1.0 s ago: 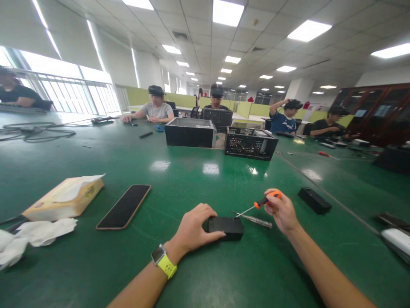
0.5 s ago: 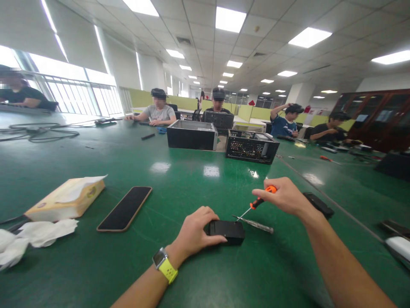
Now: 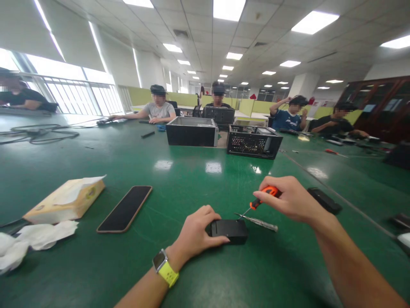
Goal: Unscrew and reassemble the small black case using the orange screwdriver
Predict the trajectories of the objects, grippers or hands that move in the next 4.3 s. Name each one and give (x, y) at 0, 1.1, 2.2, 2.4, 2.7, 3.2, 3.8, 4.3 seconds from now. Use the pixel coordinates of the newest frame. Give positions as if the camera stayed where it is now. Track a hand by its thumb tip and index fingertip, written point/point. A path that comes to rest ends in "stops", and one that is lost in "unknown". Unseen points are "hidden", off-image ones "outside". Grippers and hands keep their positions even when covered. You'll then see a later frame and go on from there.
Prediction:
orange-handled screwdriver: (259, 201) (248, 212) (257, 206) (254, 183) (259, 203) stops
clear-handled tester screwdriver: (260, 222) (260, 222) (260, 222) (260, 222) (260, 222) (257, 222) (268, 234) (267, 229)
right hand: (256, 196)/(262, 200) (251, 206)/(252, 203) (255, 195)/(269, 203) (263, 184)/(262, 183) (265, 206)/(264, 204) (261, 226)/(264, 223) (278, 237)/(279, 235) (271, 232)/(274, 232)

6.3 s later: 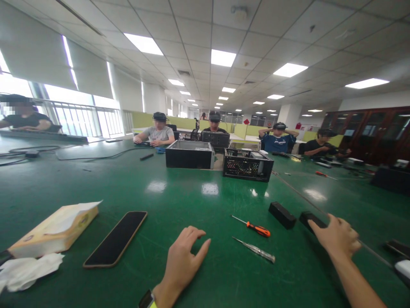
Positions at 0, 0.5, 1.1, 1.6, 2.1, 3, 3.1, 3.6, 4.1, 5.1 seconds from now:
orange-handled screwdriver: (252, 227) (252, 227) (253, 226) (259, 237) (260, 233) (249, 228) (250, 227) (253, 233) (252, 231) (244, 240)
small black case: (314, 222) (258, 220) (223, 263) stops
left hand: (208, 240)/(207, 238) (220, 259)/(215, 227) (222, 271)/(221, 254) (222, 273)/(220, 254) (224, 277)/(223, 252) (230, 284)/(223, 252) stops
right hand: (311, 218)/(325, 216) (263, 231)/(264, 216) (258, 229)/(259, 226) (267, 228)/(264, 228) (271, 225)/(267, 224) (254, 222)/(249, 220) (257, 223)/(250, 220) (254, 221)/(252, 218) (254, 223)/(251, 218) (247, 224)/(247, 227)

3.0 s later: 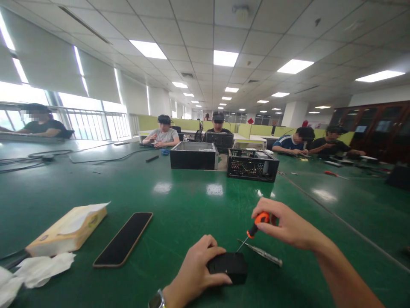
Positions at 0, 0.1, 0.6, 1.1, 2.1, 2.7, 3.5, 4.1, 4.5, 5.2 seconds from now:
orange-handled screwdriver: (253, 230) (255, 229) (258, 235) (257, 233) (247, 243) (254, 217) (255, 237) stops
clear-handled tester screwdriver: (263, 253) (263, 253) (263, 253) (263, 253) (263, 253) (263, 253) (269, 266) (265, 261) (258, 265) (259, 264)
left hand: (235, 287)/(227, 255) (235, 287)/(227, 254) (234, 288)/(227, 255) (233, 285)/(226, 254) (233, 287)/(227, 257) (232, 283)/(227, 257) (230, 280)/(226, 259) (231, 277)/(227, 260) (230, 273)/(226, 258) (227, 272)/(223, 249)
right hand: (258, 224)/(254, 223) (261, 226)/(254, 222) (258, 224)/(256, 220) (259, 225)/(256, 220) (251, 227)/(251, 229) (265, 215)/(261, 210) (278, 271)/(279, 271) (268, 269)/(271, 272) (261, 270)/(257, 269) (233, 276)/(230, 253)

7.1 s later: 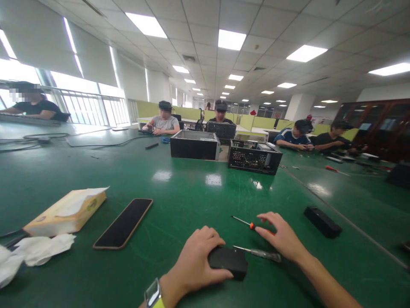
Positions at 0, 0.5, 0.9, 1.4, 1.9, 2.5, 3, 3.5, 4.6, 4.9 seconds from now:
orange-handled screwdriver: (254, 227) (262, 222) (263, 220) (265, 222) (263, 212) (255, 226) (256, 224) (256, 229) (259, 231) (252, 235)
left hand: (233, 280)/(227, 250) (230, 270)/(226, 251) (230, 273)/(226, 252) (229, 271)/(226, 252) (229, 272)/(227, 252) (230, 274)/(226, 251) stops
right hand: (257, 230)/(255, 224) (268, 217)/(265, 219) (273, 215)/(270, 218) (274, 213)/(271, 218) (264, 198)/(266, 202) (258, 219)/(256, 213) (257, 216)/(260, 214) (263, 223)/(255, 212) (261, 224)/(260, 219) (254, 218)/(257, 224)

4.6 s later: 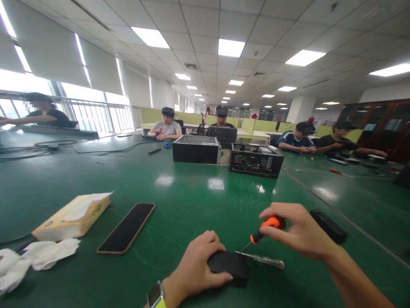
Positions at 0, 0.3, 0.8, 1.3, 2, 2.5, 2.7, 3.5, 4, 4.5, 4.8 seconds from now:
orange-handled screwdriver: (259, 235) (252, 239) (246, 244) (249, 245) (252, 240) (255, 229) stops
clear-handled tester screwdriver: (262, 259) (262, 259) (262, 259) (262, 259) (262, 259) (262, 259) (262, 259) (267, 275) (266, 274) (264, 272) (259, 273)
left hand: (232, 281)/(226, 258) (232, 282)/(226, 258) (233, 281)/(226, 258) (232, 282)/(226, 258) (231, 281)/(226, 258) (228, 280)/(225, 257) (229, 280)/(226, 259) (232, 277)/(227, 258) (232, 277)/(226, 258) (231, 276)/(225, 259) (229, 272)/(223, 258)
right hand: (261, 228)/(260, 223) (254, 222)/(258, 228) (256, 238)/(246, 225) (256, 241)/(247, 225) (260, 230)/(258, 224) (263, 232)/(263, 229) (266, 233)/(266, 230) (280, 283)/(278, 277) (278, 280)/(281, 275) (273, 282)/(275, 276) (268, 288)/(268, 278)

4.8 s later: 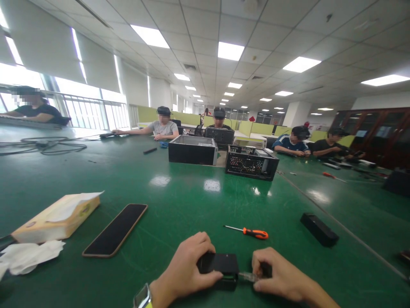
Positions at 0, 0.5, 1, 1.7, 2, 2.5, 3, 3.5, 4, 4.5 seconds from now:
clear-handled tester screwdriver: (250, 277) (250, 279) (256, 253) (235, 243) stops
left hand: (220, 276)/(215, 262) (220, 278)/(214, 262) (222, 278)/(214, 262) (223, 294)/(216, 261) (220, 285)/(214, 260) (218, 295)/(213, 260) (217, 295)/(215, 254) (215, 293)/(212, 259) (208, 287)/(210, 262) (208, 267)/(206, 239)
right hand: (259, 292)/(260, 282) (254, 285)/(260, 288) (264, 263)/(270, 266) (224, 292)/(222, 257) (224, 288)/(223, 257) (228, 292)/(224, 264) (228, 291)/(225, 256) (227, 283)/(224, 260) (224, 294)/(222, 262) (230, 279)/(227, 253)

